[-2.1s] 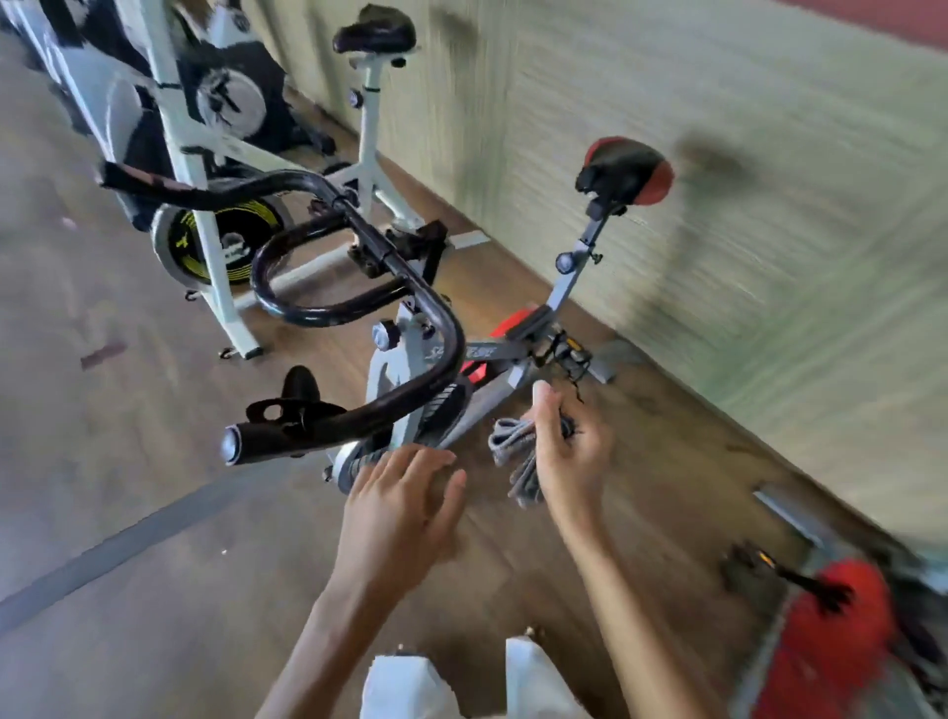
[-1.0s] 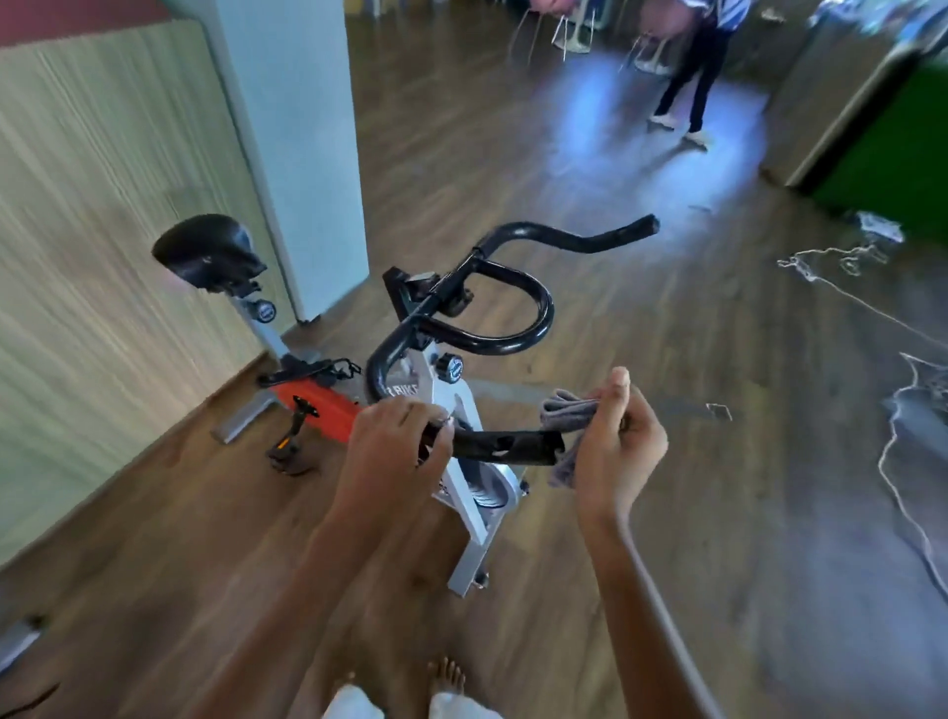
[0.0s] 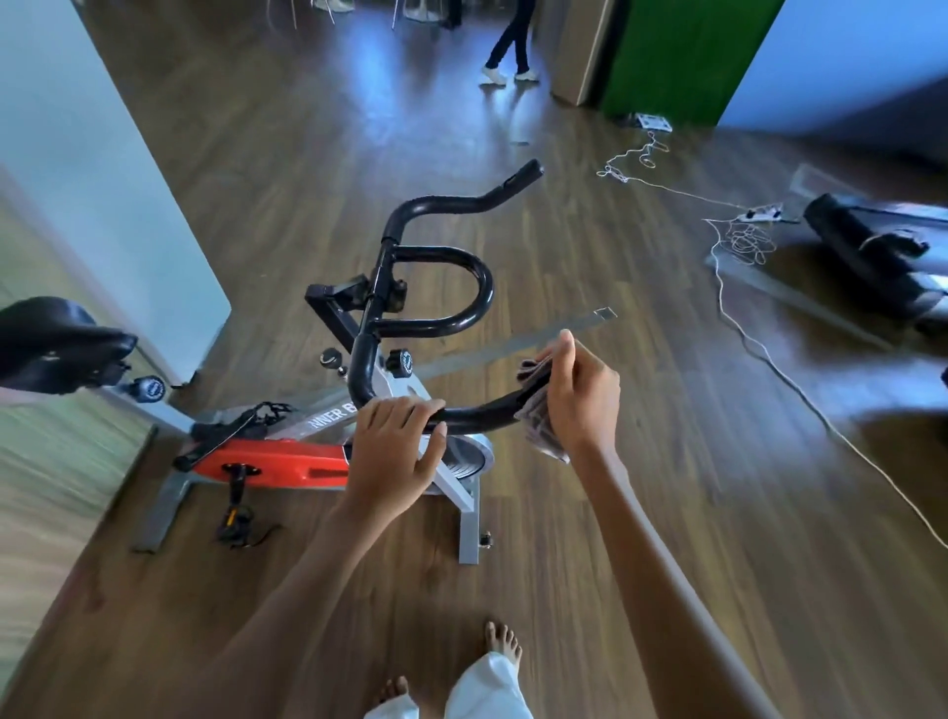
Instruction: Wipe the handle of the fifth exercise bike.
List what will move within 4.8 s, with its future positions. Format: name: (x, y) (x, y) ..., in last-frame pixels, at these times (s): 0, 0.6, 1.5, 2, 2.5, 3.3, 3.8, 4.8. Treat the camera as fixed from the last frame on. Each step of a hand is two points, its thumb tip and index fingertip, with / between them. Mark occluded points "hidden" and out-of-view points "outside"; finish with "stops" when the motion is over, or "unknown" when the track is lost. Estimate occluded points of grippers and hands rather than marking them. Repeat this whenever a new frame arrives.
grey cleaning cloth: (539, 415) (517, 410) (542, 434) (556, 431) (571, 428) (551, 417) (539, 410) (538, 406)
left hand: (439, 422)/(436, 408) (438, 426)/(439, 409) (429, 433)/(432, 405) (411, 429)/(412, 404) (442, 415)/(441, 412) (439, 426)/(439, 416) (439, 434)/(441, 403) (436, 430)/(434, 398)
right hand: (568, 326)/(543, 369) (523, 338)/(539, 382) (446, 403)/(480, 418) (493, 388)/(512, 407) (497, 404)/(500, 408) unknown

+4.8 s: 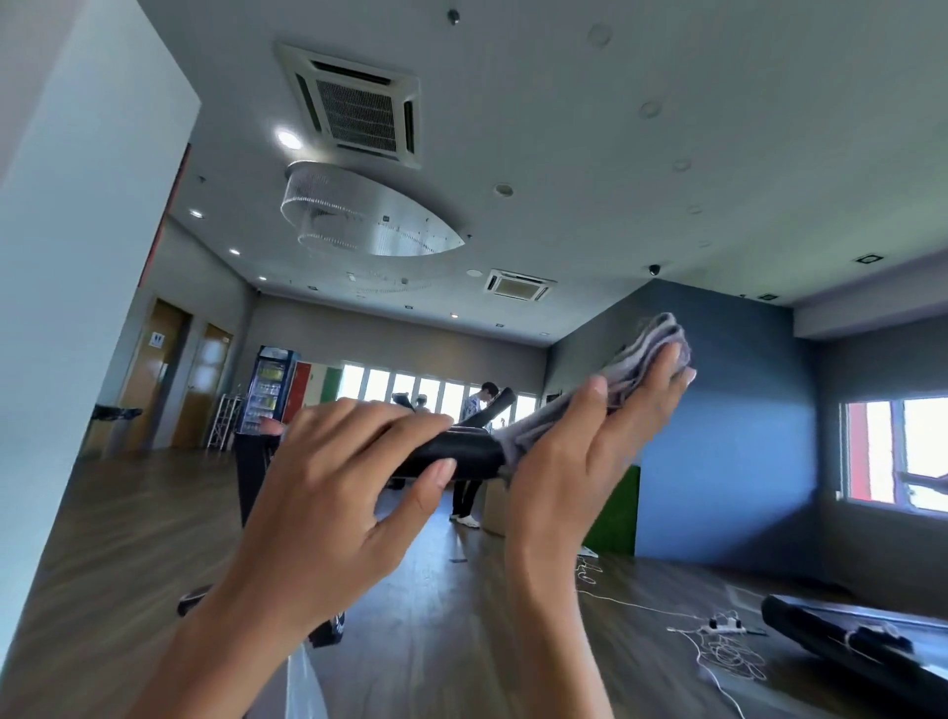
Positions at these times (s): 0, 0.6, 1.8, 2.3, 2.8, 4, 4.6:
grey cleaning cloth: (607, 385) (518, 399) (398, 496) (345, 454) (391, 446) (322, 469) (327, 501)
left hand: (441, 456)/(437, 422) (409, 460)/(405, 415) (380, 441)/(388, 400) (370, 434)/(366, 387) (422, 426)/(410, 416) (281, 378)/(372, 419) (357, 387)/(336, 423)
right hand: (604, 385)/(676, 345) (520, 443)/(506, 385) (570, 398)/(565, 413) (512, 413)/(512, 438) (552, 397)/(549, 422) (536, 407)/(539, 443) (518, 419)/(540, 436)

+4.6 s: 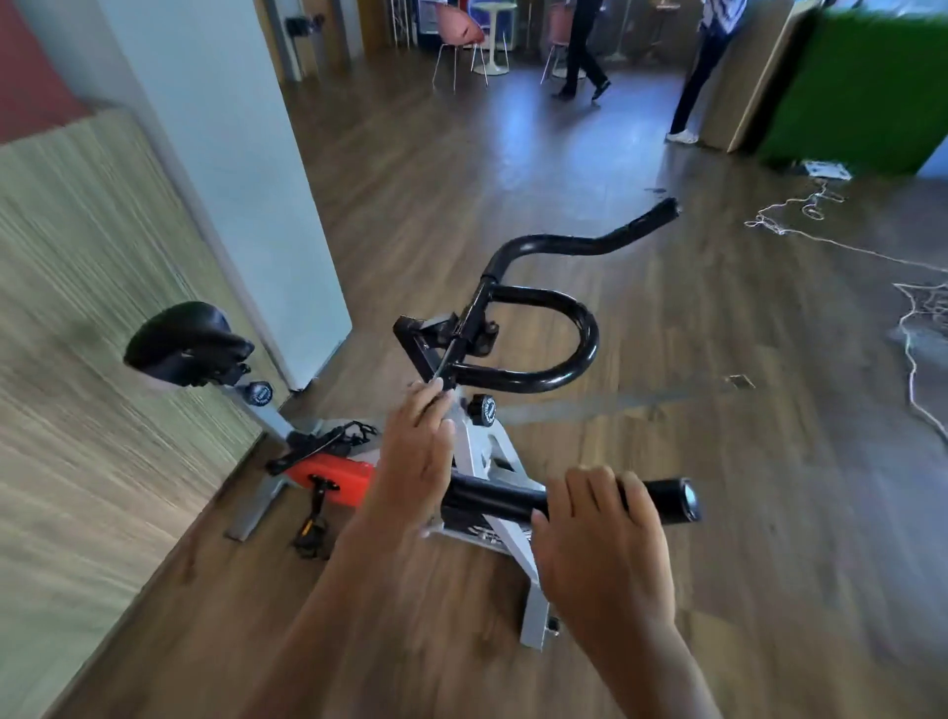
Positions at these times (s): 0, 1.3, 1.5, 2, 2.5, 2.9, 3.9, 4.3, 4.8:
grey cleaning cloth: (434, 519) (440, 434) (429, 479) (447, 435) (447, 483) (432, 542) (437, 494) (448, 498) (445, 520)
left hand: (446, 415)/(448, 389) (431, 443)/(417, 398) (432, 401)/(421, 364) (431, 428)/(427, 385) (430, 496)/(442, 466) (518, 541)/(537, 493) (388, 522)/(441, 450) (393, 517)/(429, 446) (379, 541)/(439, 474)
right hand: (555, 502)/(577, 502) (536, 494)/(569, 502) (533, 505)/(569, 499) (520, 500)/(552, 501) (530, 525)/(550, 493) (565, 527)/(569, 500) (564, 522)/(564, 495) stops

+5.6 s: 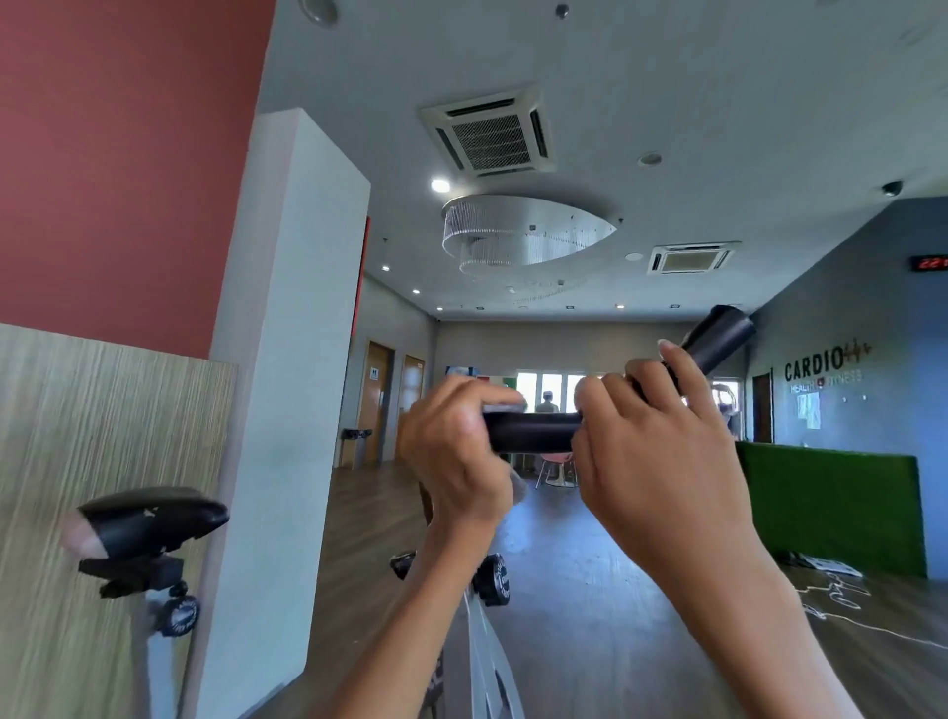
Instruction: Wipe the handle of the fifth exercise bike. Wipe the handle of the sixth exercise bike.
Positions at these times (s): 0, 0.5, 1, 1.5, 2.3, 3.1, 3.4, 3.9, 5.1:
grey cleaning cloth: (511, 482) (498, 434) (568, 291) outside outside (748, 475) (714, 481) (688, 423) (639, 386)
left hand: (451, 388)/(521, 401) (496, 419)/(513, 403) (540, 252)/(534, 302) outside outside (717, 451)/(721, 477) (671, 461)/(690, 478) (674, 398)/(685, 422) (654, 351)/(641, 377)
right hand: (609, 410)/(611, 420) (590, 414)/(600, 430) (694, 355)/(672, 385) outside outside (747, 471)/(744, 484) (677, 454)/(686, 467) (626, 425)/(628, 434) (593, 400)/(591, 421)

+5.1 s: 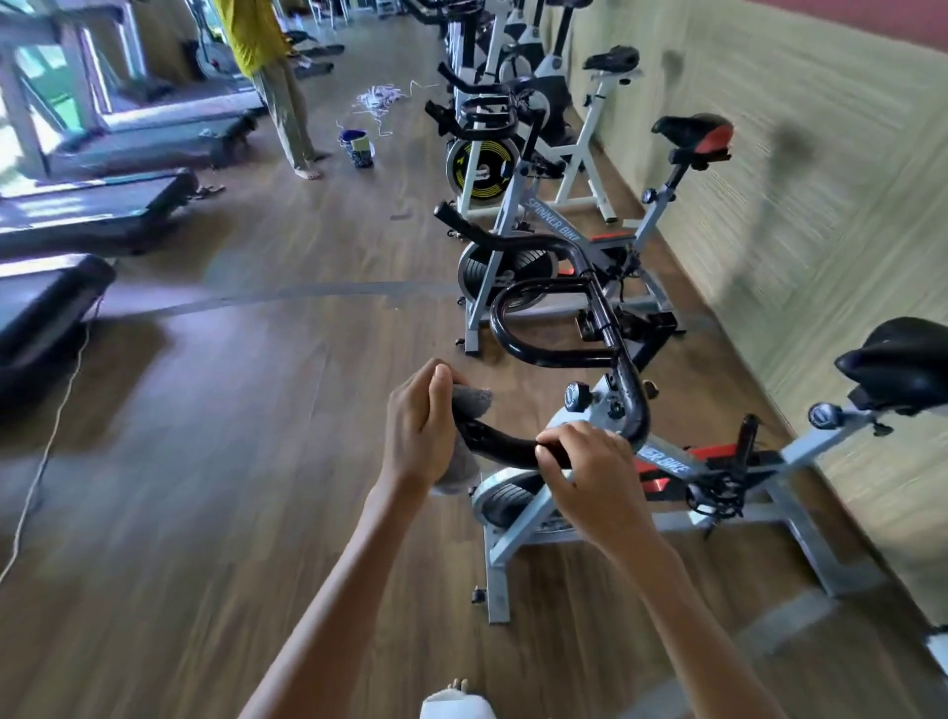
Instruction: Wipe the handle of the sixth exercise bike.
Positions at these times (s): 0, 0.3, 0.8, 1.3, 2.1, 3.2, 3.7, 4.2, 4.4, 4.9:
grey cleaning cloth: (461, 437) (472, 438) (456, 450) (378, 445) (406, 432) (440, 397) (486, 444) (479, 461) (475, 449) (502, 481)
left hand: (432, 363)/(458, 396) (433, 370)/(462, 406) (430, 354)/(484, 407) (523, 383)/(474, 415) (514, 417)/(489, 427) (494, 412)/(476, 416) (499, 466)/(466, 421) (501, 487)/(430, 440) (472, 466)/(404, 439) (517, 470)/(466, 482)
right hand: (543, 445)/(540, 447) (544, 449)/(547, 447) (542, 457)/(546, 439) (545, 453)/(561, 440) (551, 457)/(560, 438) (560, 459)/(567, 443) (553, 471)/(563, 441) (579, 471)/(569, 451) (595, 470)/(577, 450) (604, 466)/(594, 436)

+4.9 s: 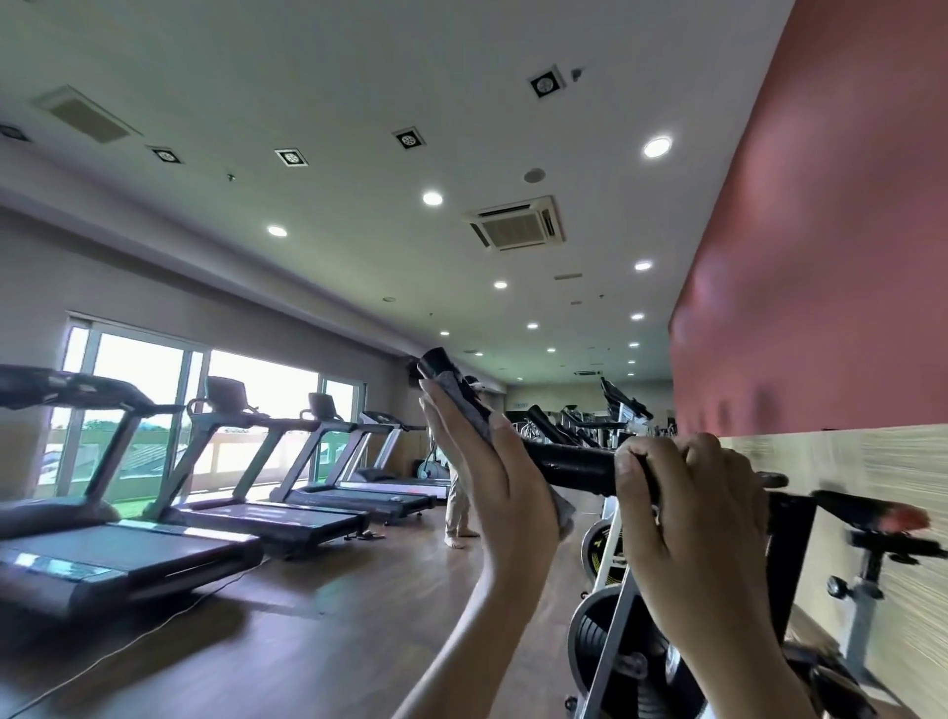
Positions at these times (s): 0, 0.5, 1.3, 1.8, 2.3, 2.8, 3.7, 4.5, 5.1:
grey cleaning cloth: (477, 422) (514, 452) (456, 392) (445, 374) (428, 390) (410, 405) (611, 464) (633, 470) (694, 461)
left hand: (499, 411)/(432, 363) (457, 396)/(417, 365) (506, 396)/(480, 346) (529, 405)/(523, 422) (498, 391)/(484, 395) (548, 408)/(509, 434) (587, 433)/(584, 462) (552, 444)/(542, 475) (586, 445)/(584, 477)
right hand: (636, 460)/(632, 458) (637, 459)/(635, 457) (639, 468)/(636, 459) (635, 466)/(637, 458) (629, 461)/(646, 470) (621, 452)/(637, 489) (683, 436)/(660, 463) (616, 438)/(636, 487) (682, 455)/(688, 456)

